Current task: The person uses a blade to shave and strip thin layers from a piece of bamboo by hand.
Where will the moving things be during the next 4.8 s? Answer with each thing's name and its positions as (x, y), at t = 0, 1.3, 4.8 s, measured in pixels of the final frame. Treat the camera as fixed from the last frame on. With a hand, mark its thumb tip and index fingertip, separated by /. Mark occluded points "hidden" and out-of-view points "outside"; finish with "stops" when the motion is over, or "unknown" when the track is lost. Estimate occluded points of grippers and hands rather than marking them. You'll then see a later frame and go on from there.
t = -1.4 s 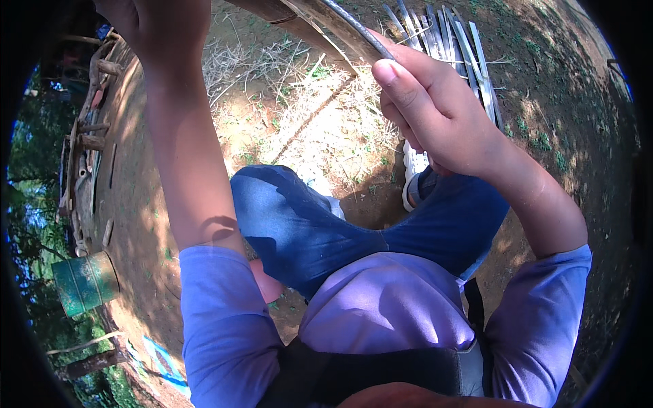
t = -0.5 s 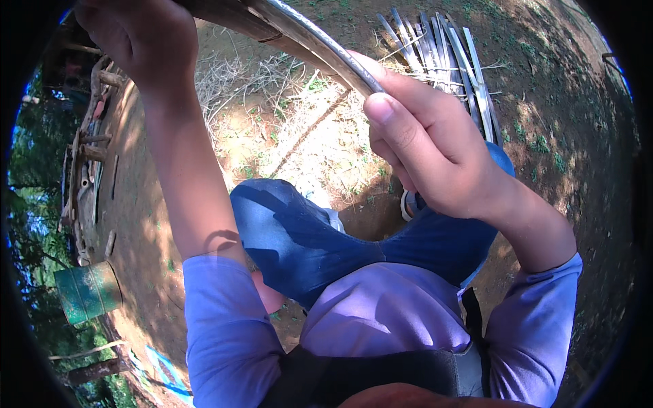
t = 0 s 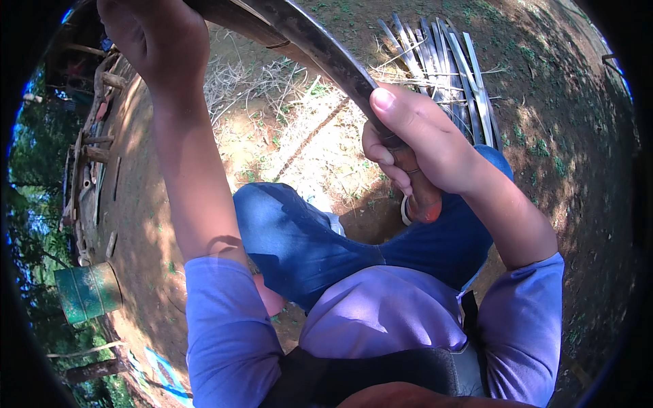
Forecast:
machete with reddish wooden handle: (352, 80) (330, 104) (344, 74)
long bamboo strip: (263, 35) (229, 43) hidden
right hand: (375, 92)/(347, 117) (361, 122)/(318, 133) (360, 90)/(343, 84)

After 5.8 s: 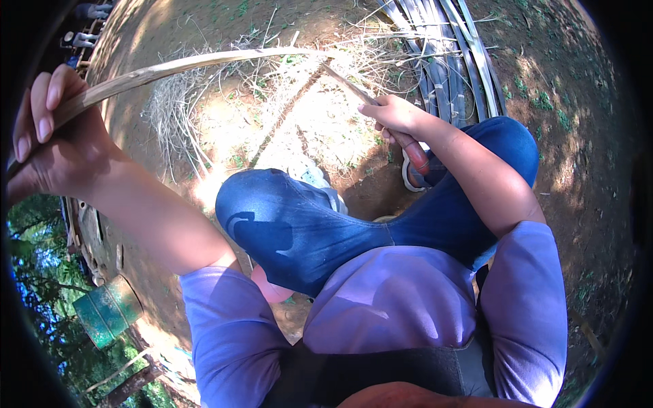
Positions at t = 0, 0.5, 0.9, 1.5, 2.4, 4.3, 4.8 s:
machete with reddish wooden handle: (362, 95) (380, 122) (369, 103) (275, 195) (350, 139) (384, 71) (356, 75)
long bamboo strip: (179, 65) (238, 201) (238, 222) (219, 213) (224, 193) hidden (182, 82)
right hand: (361, 109)/(373, 120) (396, 134)/(402, 138) (383, 131)/(390, 133) (333, 212)/(343, 199) (363, 163)/(371, 156) (387, 85)/(392, 94) (367, 96)/(370, 96)

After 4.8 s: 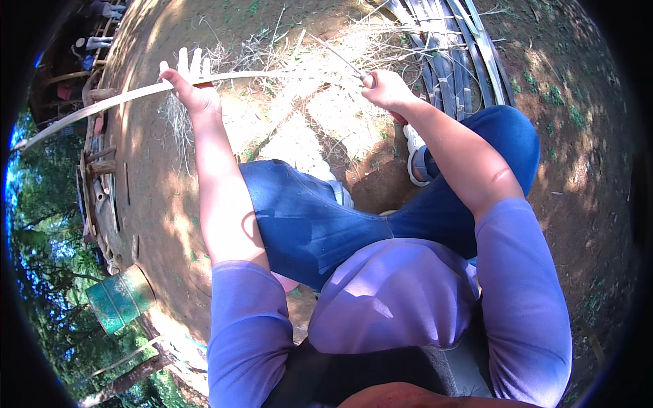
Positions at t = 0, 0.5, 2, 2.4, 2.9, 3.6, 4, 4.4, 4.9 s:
machete with reddish wooden handle: (355, 69) (307, 94) (328, 87) (340, 102) (352, 120) (306, 94) (329, 102) (332, 110) (336, 114)
long bamboo strip: (189, 82) (206, 51) (265, 85) (260, 89) (218, 67) (228, 59) (225, 57) (219, 64) (219, 58)
left hand: (154, 75)/(161, 59) (164, 56)/(203, 42) (200, 8)/(234, 26) (186, 31)/(222, 41) (163, 51)/(183, 62) (198, 35)/(201, 54) (200, 31)/(205, 53) (191, 42)/(193, 60) (189, 31)/(195, 50)
right hand: (366, 89)/(370, 90) (305, 122)/(314, 125) (322, 113)/(332, 115) (341, 127)/(350, 132) (342, 137)/(349, 141) (304, 114)/(312, 113) (324, 125)/(330, 127) (330, 131)/(333, 138) (335, 132)/(336, 141)

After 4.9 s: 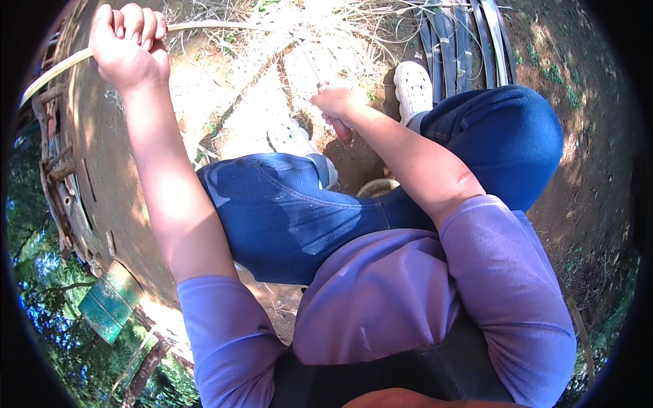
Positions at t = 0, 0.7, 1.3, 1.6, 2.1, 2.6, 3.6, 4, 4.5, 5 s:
machete with reddish wooden handle: (316, 75) (319, 77) (316, 72) (268, 52) (273, 53) (301, 75) outside (259, 5) (300, 34) (280, 22)
long bamboo strip: (153, 31) (143, 44) (145, 39) (137, 48) (136, 46) (131, 59) (116, 25) (98, 48) (118, 17) (141, 8)
left hand: (105, 7)/(113, 31) (98, 28)/(109, 50) (102, 20)/(112, 46) (93, 35)/(102, 58) (81, 47)/(92, 66) (88, 60)/(98, 74) (175, 29)/(158, 9) (178, 31)/(173, 35) (183, 10)/(177, 12) (185, 0)/(175, 8)
right hand: (316, 98)/(317, 108) (318, 100)/(324, 105) (311, 82)/(320, 89) (284, 81)/(292, 84) (274, 91)/(272, 94) (300, 99)/(306, 103) outside (290, 40)/(283, 7) (326, 66)/(324, 37) (306, 55)/(301, 30)

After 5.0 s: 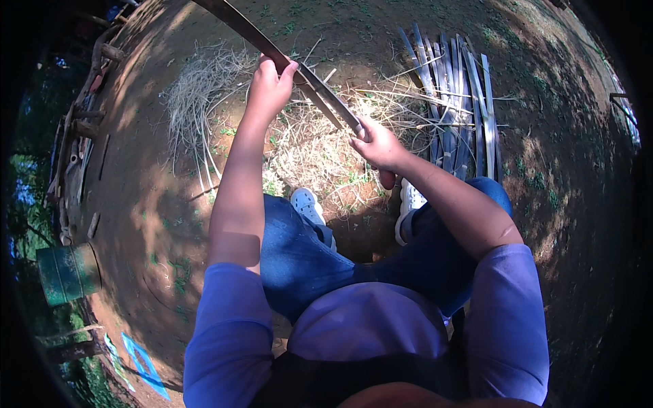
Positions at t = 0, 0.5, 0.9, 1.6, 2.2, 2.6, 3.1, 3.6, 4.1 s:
machete with reddish wooden handle: (344, 112) (332, 94) (341, 104) (332, 152) (364, 127) (349, 136) (349, 132) (337, 124) (341, 125)
long bamboo strip: (265, 47) (275, 55) (290, 65) (280, 52) (253, 39) (276, 35) (292, 53) (294, 89) (305, 96)
left hand: (295, 64)/(284, 64) (292, 60)/(273, 63) (291, 61)/(276, 61) (297, 63)/(287, 58) (290, 69)/(285, 61) (305, 69)/(303, 65) (307, 61)/(307, 61) (284, 61)/(285, 62) (298, 60)/(294, 58)
right hand: (353, 142)/(354, 124) (344, 132)/(344, 109) (353, 135)/(355, 118) (356, 174)/(352, 164) (367, 157)/(368, 140) (355, 167)/(356, 143) (355, 169)/(356, 156) (344, 162)/(340, 143) (345, 164)/(346, 147)

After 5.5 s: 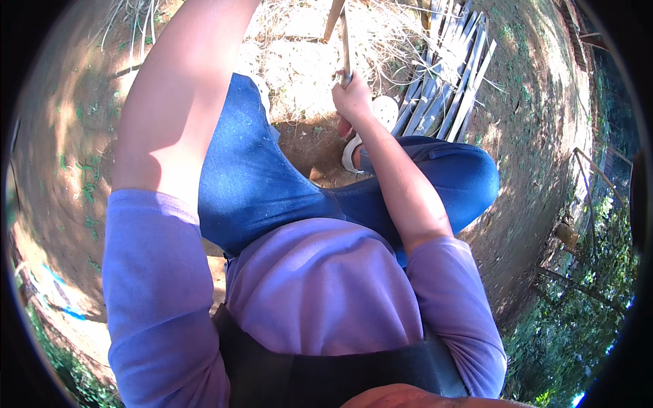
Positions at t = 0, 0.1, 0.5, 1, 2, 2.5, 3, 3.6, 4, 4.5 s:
machete with reddish wooden handle: (347, 56) (342, 92) (353, 33) (345, 42) (336, 63) (332, 60) (339, 69) (326, 49) (327, 67) (331, 77)
long bamboo strip: (336, 12) (341, 4) (331, 13) (333, 21) (331, 11) (338, 17) (349, 8) (330, 18) (328, 5) outside
right hand: (340, 86)/(345, 75) (341, 107)/(343, 101) (334, 60)/(342, 45) (333, 74)/(337, 63) (330, 90)/(331, 83) (327, 86)/(330, 77) (335, 89)/(336, 80) (317, 78)/(320, 71) (319, 91)/(318, 88) (331, 93)/(335, 87)

